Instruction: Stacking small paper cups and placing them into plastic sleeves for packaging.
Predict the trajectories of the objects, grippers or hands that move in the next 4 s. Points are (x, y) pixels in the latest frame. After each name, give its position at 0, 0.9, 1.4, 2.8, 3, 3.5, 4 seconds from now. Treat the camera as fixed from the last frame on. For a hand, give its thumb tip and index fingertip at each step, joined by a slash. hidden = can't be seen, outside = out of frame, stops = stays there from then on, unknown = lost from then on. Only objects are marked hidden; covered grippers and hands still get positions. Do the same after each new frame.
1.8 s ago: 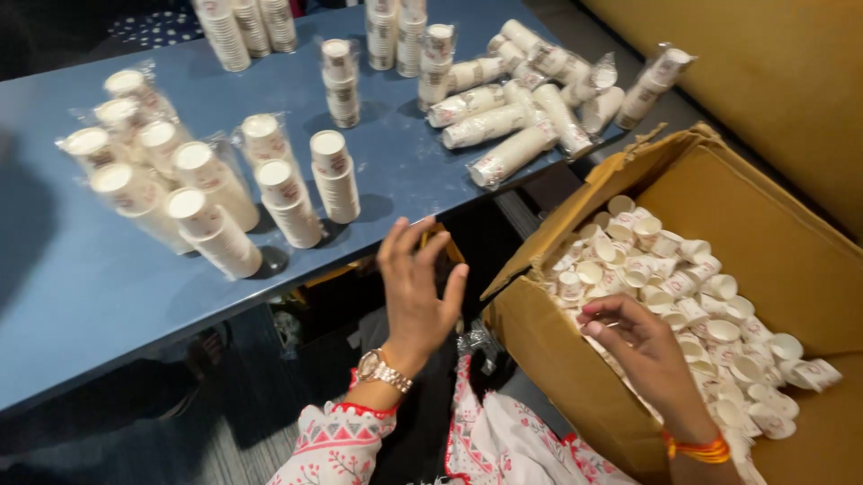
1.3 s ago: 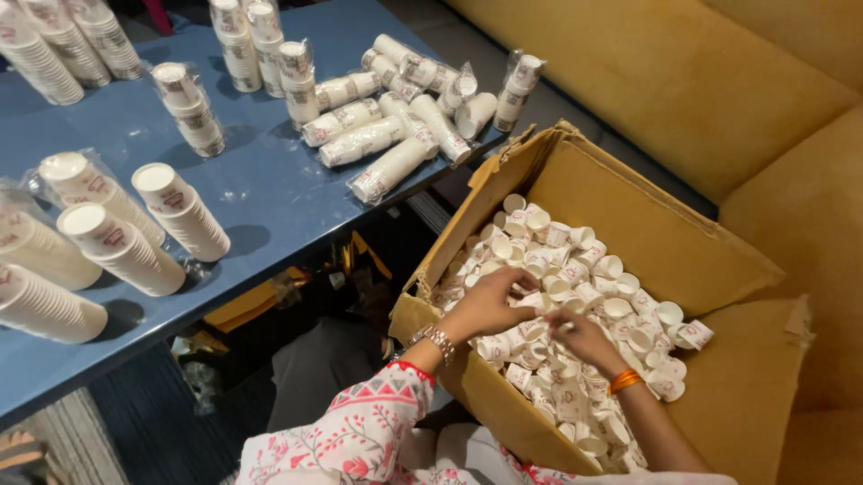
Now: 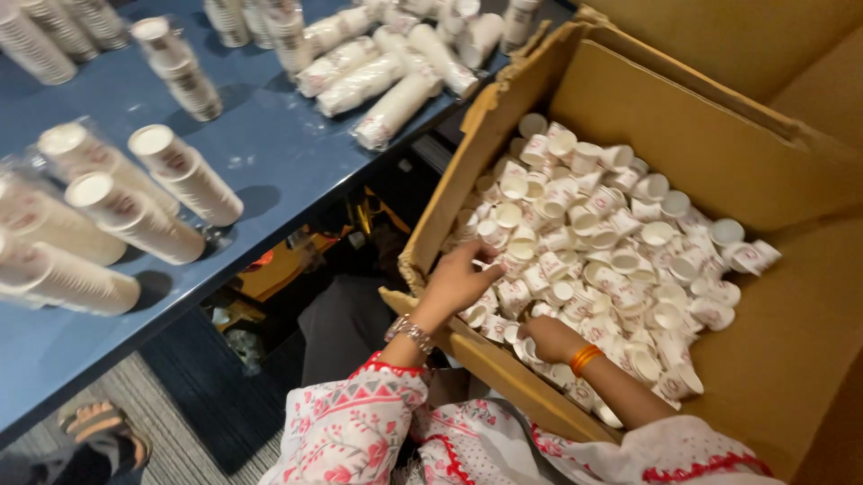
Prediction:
clear plastic sleeve: hidden hidden hidden (520, 292) (537, 263) (449, 345) (224, 356)
small printed paper cup: hidden (508, 296) (493, 279) (481, 267) hidden hidden hidden
left hand: (504, 270)/(493, 257) (531, 311)/(528, 282) (518, 289)/(506, 270) (507, 286)/(489, 249) (530, 276)/(515, 219) (400, 372)/(417, 320) (163, 383)/(179, 379)
right hand: (541, 344)/(521, 338) (520, 294)/(520, 270) (509, 342)/(505, 303) (552, 292)/(528, 288) (569, 271)/(557, 260) (516, 283)/(527, 264) (329, 322)/(313, 303)

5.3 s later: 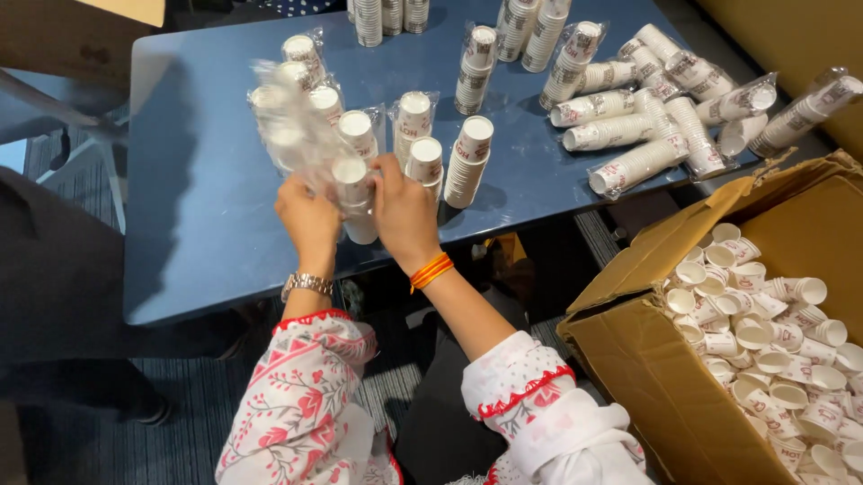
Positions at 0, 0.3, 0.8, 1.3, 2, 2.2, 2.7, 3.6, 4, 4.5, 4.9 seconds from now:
stack of paper cups: (356, 202) (360, 211) (448, 336) (525, 336) (556, 352) (544, 348) (531, 307) (297, 194) (297, 176) (288, 128) (306, 113)
clear plastic sleeve: (310, 135) (358, 211) (441, 337) (507, 335) (538, 351) (528, 347) (520, 306) (296, 195) (297, 177) (288, 128) (306, 113)
sleeved cup stack: (290, 155) (290, 155) (290, 155) (290, 155) (290, 155) (290, 155) (290, 155) (290, 155) (263, 132) (265, 76) (270, 62)
sleeved cup stack: (360, 141) (360, 141) (360, 141) (360, 141) (360, 141) (360, 141) (360, 141) (360, 141) (342, 162) (333, 117) (341, 95)
sleeved cup stack: (413, 124) (413, 124) (413, 124) (413, 124) (413, 124) (413, 124) (413, 124) (413, 124) (413, 124) (356, 72) (360, 66)
sleeved cup stack: (329, 122) (329, 122) (329, 122) (329, 122) (329, 122) (329, 122) (329, 122) (329, 122) (311, 116) (308, 67) (311, 47)
sleeved cup stack: (272, 113) (272, 113) (272, 113) (272, 113) (272, 113) (272, 113) (272, 113) (272, 113) (233, 104) (239, 46) (245, 28)
sleeved cup stack: (297, 90) (297, 90) (297, 90) (297, 90) (297, 90) (297, 90) (297, 90) (297, 90) (270, 83) (284, 30) (291, 12)
sleeved cup stack: (305, 61) (305, 61) (305, 61) (305, 61) (305, 61) (305, 61) (305, 61) (305, 61) (288, 60) (313, 19) (322, 4)
left hand: (325, 177)/(328, 180) (342, 224)/(338, 225) (396, 235)/(404, 247) (544, 295)/(530, 286) (571, 280)/(564, 259) (549, 264)/(546, 284) (515, 290)/(537, 245) (340, 208)/(268, 200) (336, 199)/(239, 156) (332, 147)/(250, 107) (353, 216)/(307, 187)
right hand: (377, 175)/(378, 161) (396, 239)/(391, 208) (443, 249)/(440, 238) (542, 270)/(552, 267) (574, 291)/(573, 281) (562, 283)/(558, 276) (538, 244)/(524, 244) (337, 251)/(384, 193) (330, 197)/(402, 149) (324, 154)/(382, 112) (355, 239)/(363, 198)

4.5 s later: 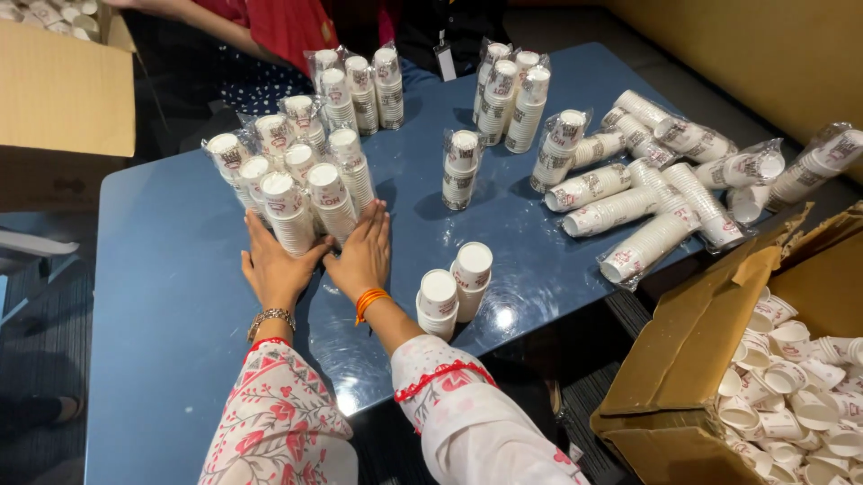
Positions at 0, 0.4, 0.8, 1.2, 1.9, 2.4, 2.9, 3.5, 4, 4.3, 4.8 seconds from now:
stack of paper cups: (289, 216) (305, 198) (305, 198) hidden hidden hidden hidden hidden hidden hidden hidden
clear plastic sleeve: (289, 216) (305, 198) (305, 198) hidden hidden hidden hidden hidden hidden hidden hidden
sleeved cup stack: (333, 203) (339, 179) (339, 179) hidden hidden hidden hidden hidden hidden hidden hidden
sleeved cup stack: (302, 170) (304, 149) hidden hidden hidden hidden hidden hidden hidden hidden hidden
sleeved cup stack: (231, 162) (235, 143) hidden hidden hidden hidden hidden hidden hidden hidden hidden
sleeved cup stack: (275, 139) (280, 120) hidden hidden hidden hidden hidden hidden hidden hidden hidden
left hand: (334, 240)/(247, 211) (363, 311)/(313, 287) outside/(769, 471) (815, 442)/(800, 406) (819, 434)/(778, 401) (834, 407)/(830, 401) (838, 440)/(828, 423) (831, 441)/(822, 422) (842, 445)/(831, 418) (846, 447)/(834, 424) (839, 449)/(818, 434)
right hand: (327, 248)/(383, 198) (368, 336)/(372, 290) outside outside outside/(790, 467) (833, 457)/(851, 421) (839, 464)/outside (854, 464)/(856, 420) (854, 468)/outside (862, 456)/(856, 406) (758, 461)/(757, 445)

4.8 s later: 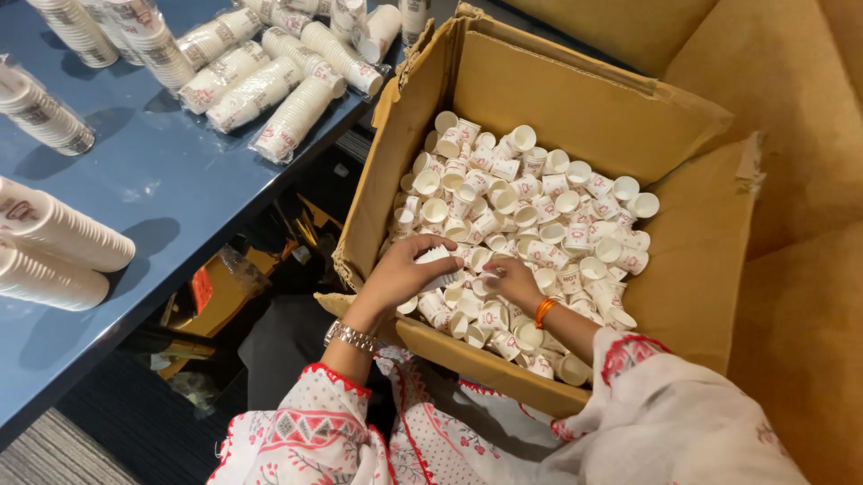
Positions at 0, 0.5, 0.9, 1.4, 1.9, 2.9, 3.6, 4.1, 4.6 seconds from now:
short stack of nested paper cups: (436, 265) (423, 266) (424, 269) (414, 281) (426, 283) (431, 275) (413, 236) (423, 261) (416, 272)
small printed paper cup: hidden (454, 259) (436, 259) hidden hidden hidden hidden hidden hidden
left hand: (458, 261)/(457, 254) (452, 266)/(448, 241) (450, 271)/(447, 237) (441, 279)/(435, 273) (450, 287)/(448, 256) (462, 272)/(459, 232) (437, 222)/(426, 207) (446, 253)/(432, 232) (441, 252)/(426, 249)
right hand: (484, 282)/(484, 269) (471, 250)/(478, 238) (456, 265)/(457, 248) (469, 264)/(462, 255) (462, 277)/(462, 273) (462, 262)/(446, 238) unknown

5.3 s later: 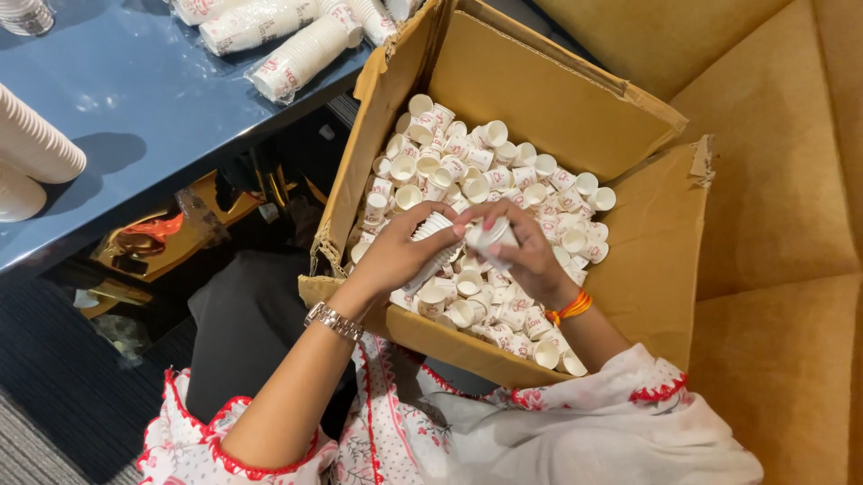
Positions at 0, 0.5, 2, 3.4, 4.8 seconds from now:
short stack of nested paper cups: (430, 247) (441, 245) (446, 259) (431, 244) (424, 279)
small printed paper cup: (492, 240) (458, 225) hidden hidden hidden
small printed paper cup: hidden hidden (477, 205) (499, 202) hidden
left hand: (462, 234)/(457, 224) (465, 244)/(450, 206) (484, 259)/(470, 225) (443, 224)/(445, 212) (453, 264)/(437, 238)
right hand: (486, 258)/(484, 239) (477, 237)/(452, 226) (482, 236)/(480, 204) (515, 212)/(495, 209) (456, 328)/(440, 302)

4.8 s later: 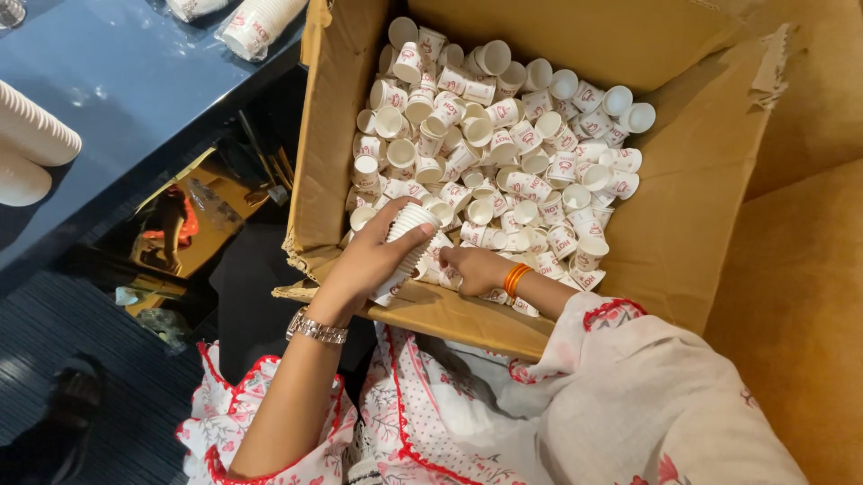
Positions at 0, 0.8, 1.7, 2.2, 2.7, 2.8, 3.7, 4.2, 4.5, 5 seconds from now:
short stack of nested paper cups: (405, 247) (404, 240) (400, 238) (399, 247) (388, 251) (388, 253) (383, 252) (370, 254) (365, 258) (310, 237)
left hand: (430, 228)/(415, 201) (420, 241)/(415, 210) (421, 223)/(415, 189) (418, 232)/(405, 200) (407, 239)/(401, 205) (409, 238)/(398, 203) (403, 245)/(395, 191) (378, 234)/(366, 190) (376, 240)/(372, 200) (282, 213)/(308, 153)
right hand: (462, 288)/(443, 264) (501, 172)/(485, 168) (440, 249)/(422, 241) (448, 266)/(440, 250) (430, 282)/(429, 275) (428, 279)/(432, 275) (422, 231)/(407, 215) (423, 291)/(412, 271) (434, 285)/(421, 278) (447, 286)/(423, 256)

